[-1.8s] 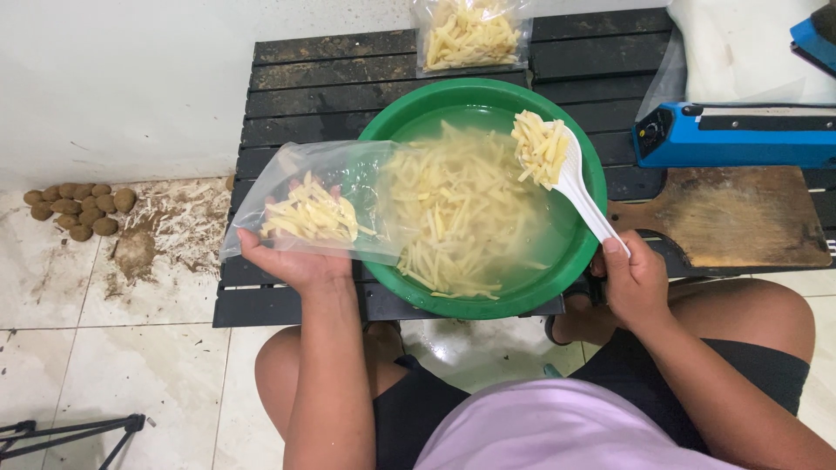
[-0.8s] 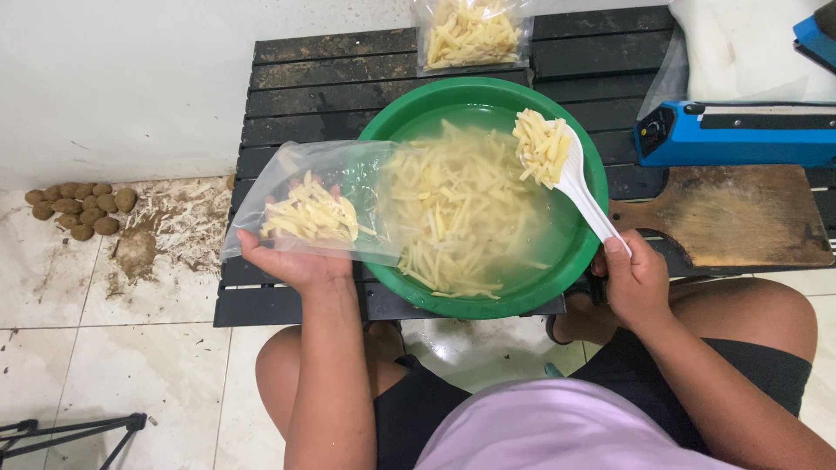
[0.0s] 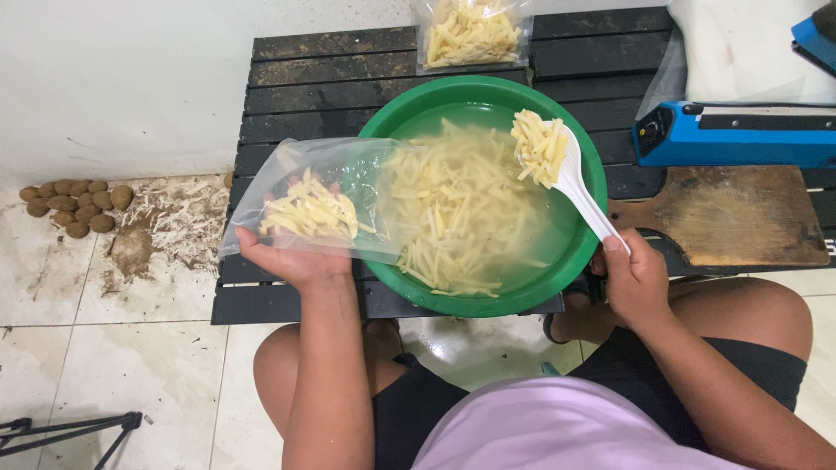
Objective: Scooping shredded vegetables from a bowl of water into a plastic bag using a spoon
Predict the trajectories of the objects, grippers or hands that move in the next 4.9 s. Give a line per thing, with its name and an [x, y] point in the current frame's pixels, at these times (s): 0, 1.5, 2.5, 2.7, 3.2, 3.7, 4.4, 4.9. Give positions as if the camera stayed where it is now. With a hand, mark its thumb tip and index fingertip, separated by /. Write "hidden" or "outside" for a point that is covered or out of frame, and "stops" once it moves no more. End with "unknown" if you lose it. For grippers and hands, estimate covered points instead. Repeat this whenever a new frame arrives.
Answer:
right hand: [610, 236]/[603, 262] [620, 227]/[604, 252] stops

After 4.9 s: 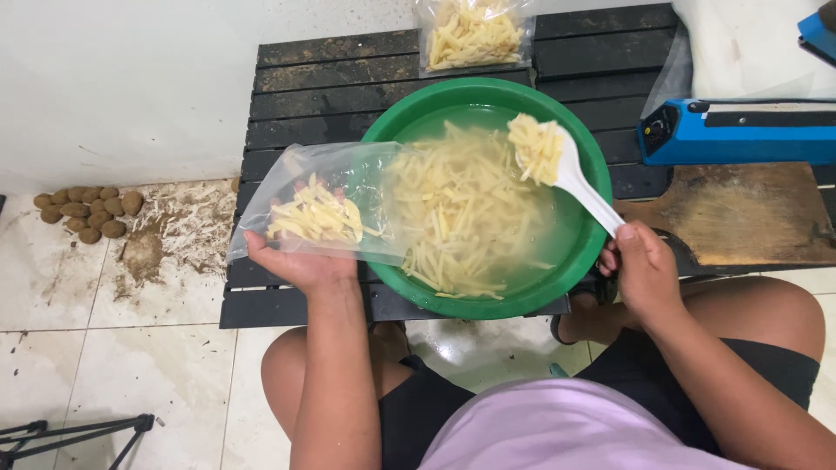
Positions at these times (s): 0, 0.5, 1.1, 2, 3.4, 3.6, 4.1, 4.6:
white plastic spoon: [573, 181] [573, 183] [575, 183] [574, 185] [427, 220] [383, 219] [354, 241] [340, 245]
spoonful of potato strips: [536, 148] [535, 151] [537, 150] [536, 154] [374, 206] [332, 210] hidden hidden
left hand: [249, 231]/[278, 199] [250, 231]/[279, 198] [250, 230]/[279, 197] [251, 229]/[280, 196] [230, 239]/[263, 192] [234, 245]/[258, 196] [233, 250]/[268, 185] [232, 251]/[270, 179]
right hand: [625, 226]/[613, 253] [624, 230]/[613, 256] [629, 228]/[618, 255] [625, 230]/[615, 258] [510, 239]/[510, 273] [466, 235]/[469, 271] [414, 254]/[428, 277] [407, 272]/[425, 278]

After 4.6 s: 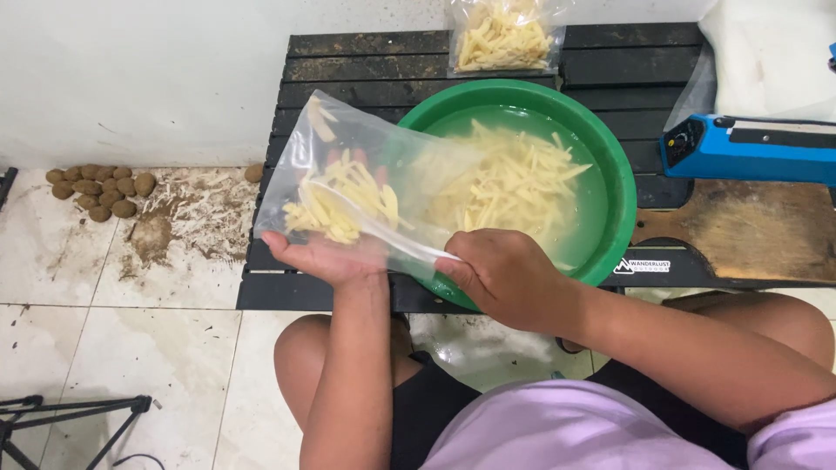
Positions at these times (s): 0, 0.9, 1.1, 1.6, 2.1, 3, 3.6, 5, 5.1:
white plastic spoon: [375, 228] [396, 216] [400, 212] [392, 220] [395, 215] [404, 210] [547, 203] [548, 240] [540, 247]
left hand: [265, 229]/[303, 162] [265, 236]/[299, 165] [264, 233]/[299, 165] [262, 235]/[297, 166] [266, 233]/[304, 163] [263, 232]/[300, 164] [250, 249]/[291, 175] [261, 242]/[301, 184] [260, 239]/[302, 184]
right hand: [440, 258]/[454, 267] [463, 247]/[472, 256] [465, 247]/[476, 253] [459, 254]/[473, 253] [458, 242]/[477, 250] [468, 242]/[486, 253] [636, 235]/[630, 252] [612, 249]/[623, 275] [607, 256]/[605, 280]

